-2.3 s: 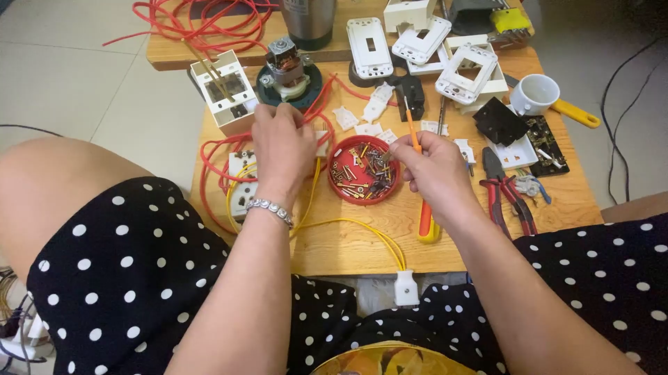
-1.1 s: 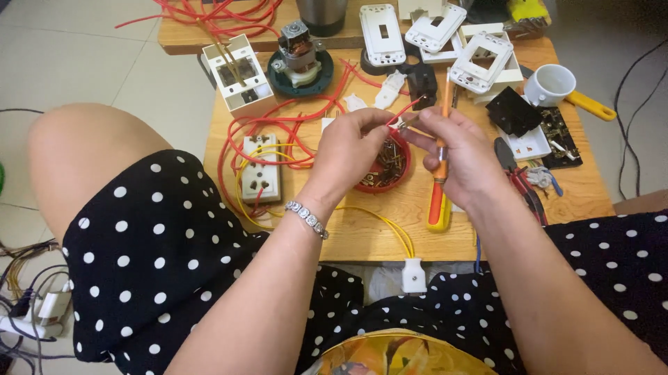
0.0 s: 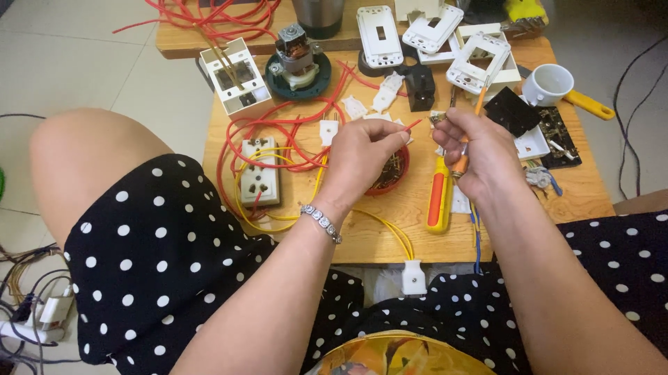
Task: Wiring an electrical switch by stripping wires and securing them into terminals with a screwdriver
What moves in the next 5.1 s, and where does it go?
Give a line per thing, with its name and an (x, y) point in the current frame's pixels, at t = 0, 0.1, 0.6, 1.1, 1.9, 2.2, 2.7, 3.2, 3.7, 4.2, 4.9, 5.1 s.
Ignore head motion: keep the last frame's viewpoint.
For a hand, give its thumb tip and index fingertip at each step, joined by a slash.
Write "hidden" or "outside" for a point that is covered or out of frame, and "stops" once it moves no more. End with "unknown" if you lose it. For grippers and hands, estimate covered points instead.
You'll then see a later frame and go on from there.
thin orange screwdriver: (473, 119) (475, 116) (475, 117) (473, 120) (470, 120) (469, 120) (469, 118) (469, 117) (465, 117) (457, 122) stops
small brass terminal pin: (435, 119) (436, 118) (436, 119) (437, 121) (433, 123) (431, 125) (429, 123) (428, 122) (426, 122) (419, 126) (415, 124) (413, 124)
right hand: (453, 112)/(456, 116) (453, 110)/(455, 116) (450, 111)/(455, 114) (451, 114)/(455, 117) (446, 116)/(449, 117) (444, 116)/(446, 117) (444, 115)/(446, 117) (446, 114)/(447, 113) (443, 112)/(445, 112) (437, 118)/(438, 118) (433, 117)/(434, 115) (431, 118)/(432, 116)

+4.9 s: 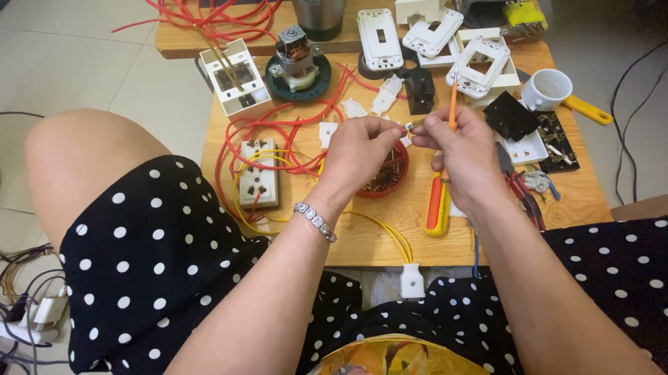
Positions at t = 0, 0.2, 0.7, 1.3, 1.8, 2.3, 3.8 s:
thin orange screwdriver: (452, 125) (450, 126) (450, 125) (449, 126) (447, 126) (446, 127) (436, 129)
right hand: (430, 119)/(431, 117) (428, 120)/(430, 118) (427, 121)/(430, 117) (427, 121)/(428, 119) (426, 122)/(429, 120) (424, 124)/(429, 121) (418, 134)/(417, 127)

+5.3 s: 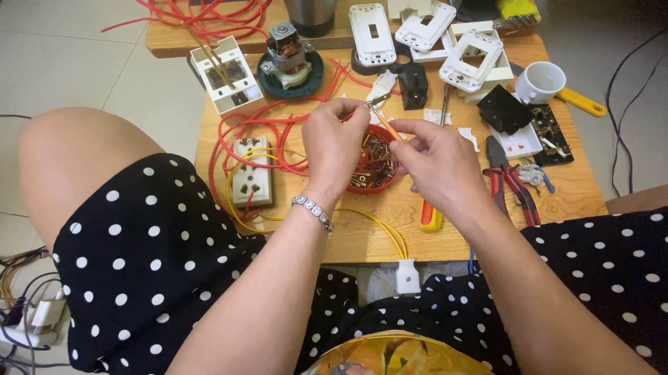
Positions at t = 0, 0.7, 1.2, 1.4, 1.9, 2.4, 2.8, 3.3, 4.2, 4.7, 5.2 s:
thin orange screwdriver: (397, 136) (395, 134) (398, 134) (409, 151) (412, 154) (410, 152) (402, 136) (413, 154) (436, 124) stops
small brass terminal pin: (378, 100) (382, 104) (382, 103) (383, 103) (386, 104) (386, 103) (388, 106) (389, 106) (398, 120) stops
left hand: (362, 112)/(367, 110) (366, 114)/(369, 110) (367, 111)/(369, 109) (367, 110)/(369, 108) (370, 112)/(372, 109) (369, 111)/(371, 108) (372, 114)/(373, 111) (373, 113)/(375, 108) (384, 127)/(388, 129) (382, 123)/(389, 125) (388, 124)/(389, 125)
right hand: (398, 149)/(395, 130) (408, 140)/(398, 135) (406, 140)/(397, 142) (412, 133)/(394, 140) (412, 133)/(395, 141) (411, 134)/(400, 137) (407, 146)/(403, 141) (411, 134)/(396, 142) (413, 116)/(415, 119) (413, 122)/(411, 124) (411, 123)/(409, 124)

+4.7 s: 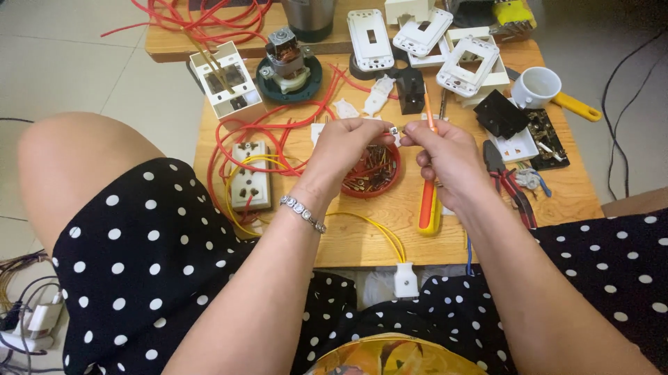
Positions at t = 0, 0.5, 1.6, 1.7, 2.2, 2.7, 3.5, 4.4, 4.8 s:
thin orange screwdriver: (432, 127) (430, 126) (391, 134) (391, 135) (391, 138) (403, 153) (394, 135) (396, 139) (406, 157)
small brass terminal pin: (397, 130) (398, 129) (377, 103) (378, 104) (380, 106) (382, 108) (381, 106) (383, 107) (388, 105)
left hand: (380, 128)/(388, 129) (386, 128)/(388, 129) (362, 110)/(367, 102) (362, 108)/(367, 102) (364, 108)/(371, 101) (367, 109)/(374, 103) (367, 107)/(373, 100) (370, 106)/(375, 100) (374, 106)/(379, 99)
right hand: (411, 127)/(409, 128) (409, 127)/(407, 129) (400, 148)/(394, 132) (398, 148)/(392, 135) (394, 144)/(392, 139) (402, 137)/(393, 142) (402, 144)/(399, 145) (407, 140)/(394, 138) (408, 138)/(394, 140)

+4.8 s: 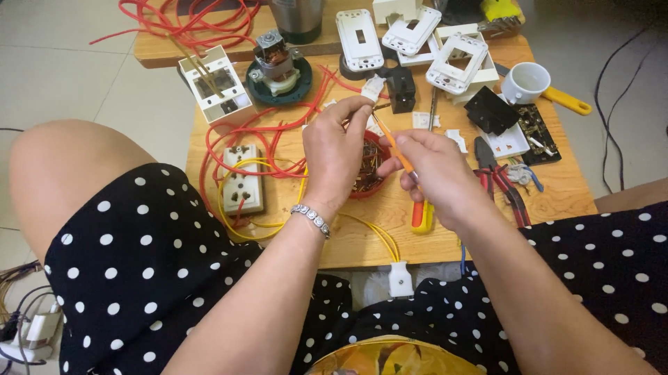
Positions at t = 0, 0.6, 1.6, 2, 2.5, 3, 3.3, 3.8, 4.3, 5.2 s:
thin orange screwdriver: (400, 157) (387, 137) (415, 132) (426, 124) (428, 121) (430, 120) (429, 123) (433, 118) (430, 121) (403, 127)
red wire: (286, 171) (287, 171) (285, 172) (287, 171) (285, 173) (288, 173) (290, 173) (287, 173) (290, 171) (268, 160)
small brass terminal pin: (380, 106) (380, 108) (372, 100) (390, 119) (391, 124) (392, 126) (393, 128) (397, 125) (394, 126) (358, 92)
left hand: (366, 107)/(371, 101) (365, 110)/(370, 103) (357, 105)/(362, 97) (376, 119)/(383, 114) (377, 118)/(385, 124) (385, 137)/(386, 122) (383, 136)/(386, 126) (383, 138)/(383, 126) (380, 137)/(384, 134) (346, 97)/(348, 95)
right hand: (400, 139)/(387, 141) (392, 145)/(390, 137) (392, 127)/(391, 132) (403, 115)/(406, 118) (405, 118)/(406, 122) (406, 118)/(406, 121) (403, 119)/(404, 123) (409, 115)/(409, 119) (405, 120)/(407, 123) (401, 138)/(403, 119)

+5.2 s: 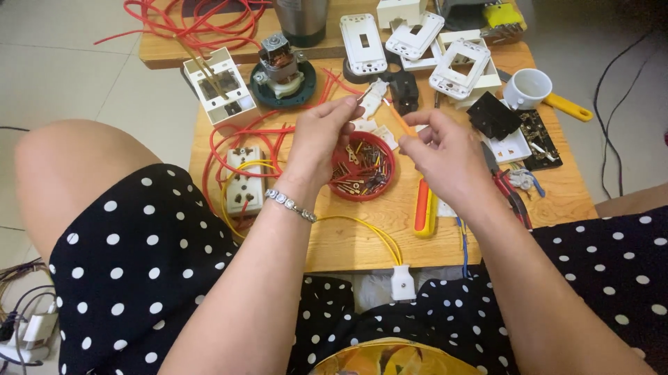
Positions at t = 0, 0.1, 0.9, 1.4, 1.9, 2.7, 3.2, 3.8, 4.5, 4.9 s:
thin orange screwdriver: (408, 130) (401, 131) (392, 137) (384, 137) (396, 150) (400, 160) (399, 163) (383, 143) (403, 158) (381, 140)
red wire: (273, 161) (274, 160) (275, 160) (284, 171) (287, 173) stops
small brass terminal pin: (363, 96) (362, 95) (369, 99) (370, 103) (370, 104) (374, 108) stops
left hand: (351, 100)/(353, 99) (350, 100)/(352, 99) (355, 104)/(358, 101) (359, 110)/(361, 107) (358, 111)/(364, 106) stops
right hand: (406, 141)/(408, 123) (402, 144)/(403, 125) (398, 149)/(397, 132) (394, 147)/(387, 143) (381, 153)/(384, 140) (392, 141)/(382, 144) (397, 142)/(380, 144) (388, 146)/(383, 144) (398, 137)/(382, 143) (386, 148)/(383, 144)

